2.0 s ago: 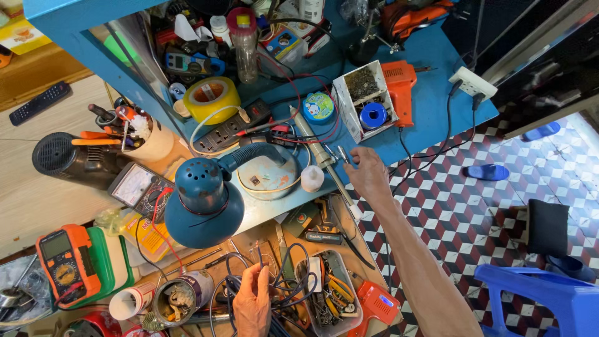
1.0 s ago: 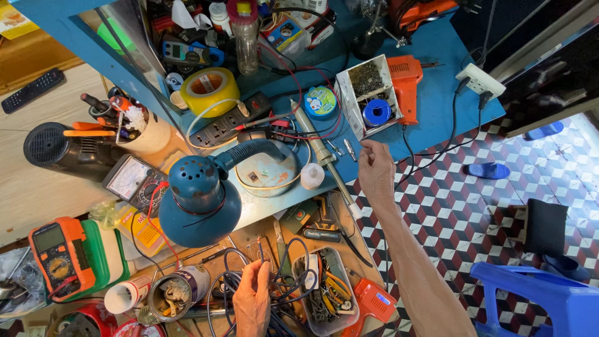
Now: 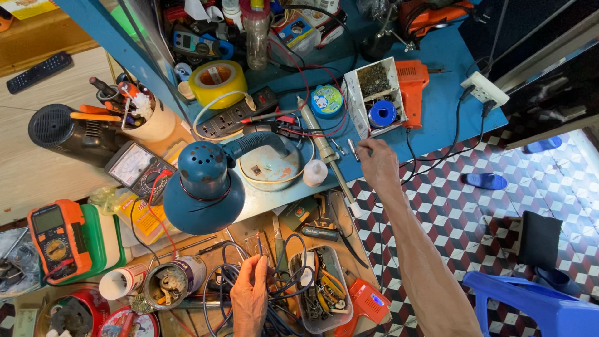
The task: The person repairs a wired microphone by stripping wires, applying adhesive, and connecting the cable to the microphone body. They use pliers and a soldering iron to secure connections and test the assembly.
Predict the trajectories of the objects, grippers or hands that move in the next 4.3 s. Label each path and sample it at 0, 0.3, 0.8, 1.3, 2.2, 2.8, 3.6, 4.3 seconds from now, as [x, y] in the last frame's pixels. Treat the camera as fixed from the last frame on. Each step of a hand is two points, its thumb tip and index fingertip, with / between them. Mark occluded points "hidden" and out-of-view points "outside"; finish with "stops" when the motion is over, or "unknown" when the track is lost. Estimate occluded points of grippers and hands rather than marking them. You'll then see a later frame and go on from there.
dark coiled microphone cable: [271, 287] [269, 288] [269, 291] [235, 299] [227, 300] [229, 299] [245, 303] [261, 302]
silver plug barrel housing: [352, 148] [351, 148] [355, 143] [284, 214] [262, 232] [249, 248] hidden hidden
left hand: [263, 261]/[267, 259] [262, 262]/[266, 260] [262, 262]/[265, 256] [265, 264]/[269, 259] [260, 260]/[264, 257] [256, 259]/[249, 244] [256, 262]/[238, 253] [256, 248]/[260, 244]
right hand: [359, 148]/[360, 144] [355, 154]/[360, 146] [356, 149]/[360, 147] [291, 220]/[290, 216] [272, 234]/[274, 228] [261, 258]/[256, 259] [256, 280]/[257, 277] [260, 272]/[263, 261]

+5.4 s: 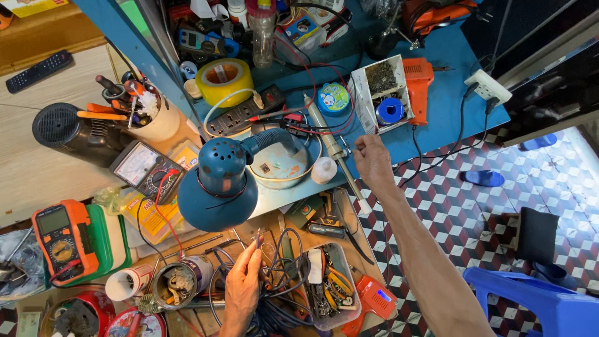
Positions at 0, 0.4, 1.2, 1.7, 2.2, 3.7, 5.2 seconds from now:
dark coiled microphone cable: [269, 288] [273, 290] [227, 319] [221, 316] [218, 316] [251, 306] [234, 313]
metal audio jack plug: [345, 144] [345, 144] [345, 144] [345, 144] hidden hidden [254, 228]
left hand: [258, 254]/[259, 239] [265, 254]/[269, 247] [261, 273]/[263, 265] [253, 280]/[251, 267] [254, 283]/[247, 263] [244, 261]/[248, 255] [233, 258]/[236, 251]
right hand: [355, 150]/[358, 142] [338, 184]/[339, 176] [270, 256]/[268, 240] [269, 264]/[271, 242] [258, 274]/[259, 263] [356, 197]/[357, 193] [255, 220]/[255, 223]

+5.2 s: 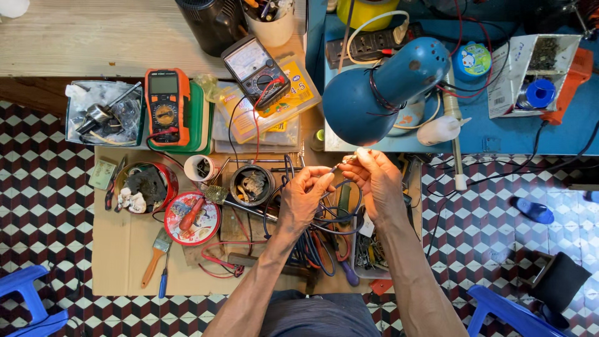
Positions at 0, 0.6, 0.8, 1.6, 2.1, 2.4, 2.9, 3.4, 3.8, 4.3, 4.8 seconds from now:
left hand: [330, 177]/[330, 173] [328, 176]/[330, 174] [330, 178]/[332, 177] [332, 182]/[332, 179] [333, 183]/[333, 180] [336, 184]/[335, 180] [341, 184]/[339, 182] stops
right hand: [362, 152]/[357, 155] [364, 156]/[358, 159] [363, 156]/[357, 161] [361, 162]/[353, 162] [365, 164]/[357, 163] [370, 175]/[363, 170] [359, 178]/[355, 175] [359, 178]/[354, 174] [353, 181]/[351, 181] [366, 182]/[358, 181] [364, 184]/[357, 183]

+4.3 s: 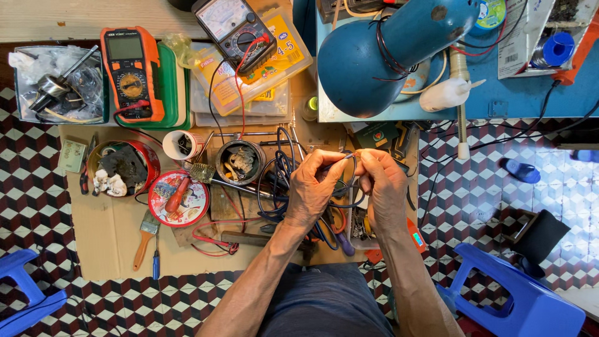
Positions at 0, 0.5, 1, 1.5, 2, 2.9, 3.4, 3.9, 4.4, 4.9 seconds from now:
metal audio jack plug: hidden hidden hidden [373, 163] [361, 147] [359, 148] [358, 149] stops
right hand: [369, 157]/[359, 155] [366, 158]/[358, 157] [363, 161]/[354, 157] [383, 147]/[374, 139] [376, 133]/[367, 127] [371, 131]/[367, 138] [369, 131]/[365, 139] [366, 133]/[362, 141] stops

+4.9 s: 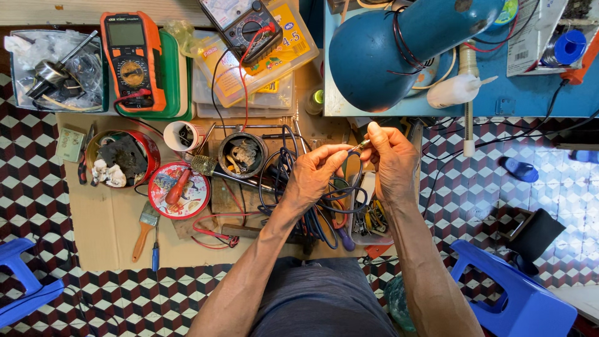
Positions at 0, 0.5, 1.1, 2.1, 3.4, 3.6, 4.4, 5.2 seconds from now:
dark coiled microphone cable: [316, 202] [316, 201] [315, 198] [320, 197] [337, 170] [336, 171] stops
metal audio jack plug: [362, 145] [363, 145] [361, 143] [366, 140] [379, 118] stops
left hand: [344, 156]/[351, 148] [342, 155]/[349, 152] [344, 152]/[349, 147] [350, 145]/[354, 145] [368, 125]/[369, 116] [367, 126]/[367, 117] [366, 125]/[368, 117] [360, 126]/[363, 121]
right hand: [374, 128]/[368, 135] [374, 129]/[368, 137] [376, 128]/[368, 136] [384, 126]/[372, 133] [393, 112]/[389, 110] [392, 112]/[387, 110] [392, 108]/[383, 108] [391, 108]/[381, 107]

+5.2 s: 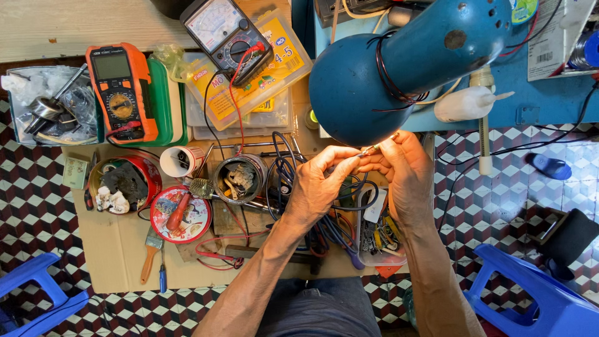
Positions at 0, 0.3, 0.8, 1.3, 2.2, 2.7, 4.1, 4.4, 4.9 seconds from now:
metal audio jack plug: [372, 150] [371, 150] [368, 150] [365, 149] [359, 148] [362, 150] [364, 158] stops
left hand: [353, 161]/[358, 153] [354, 161]/[357, 153] [348, 158]/[355, 152] [338, 150]/[348, 150] [340, 154]/[347, 151] [342, 155]/[349, 152] [346, 168]/[350, 161] stops
right hand: [388, 140]/[377, 137] [388, 140]/[378, 137] [385, 139]/[377, 140] [371, 132]/[365, 131] [373, 136]/[368, 136] [379, 141]/[370, 142] [381, 149]/[372, 151] stops

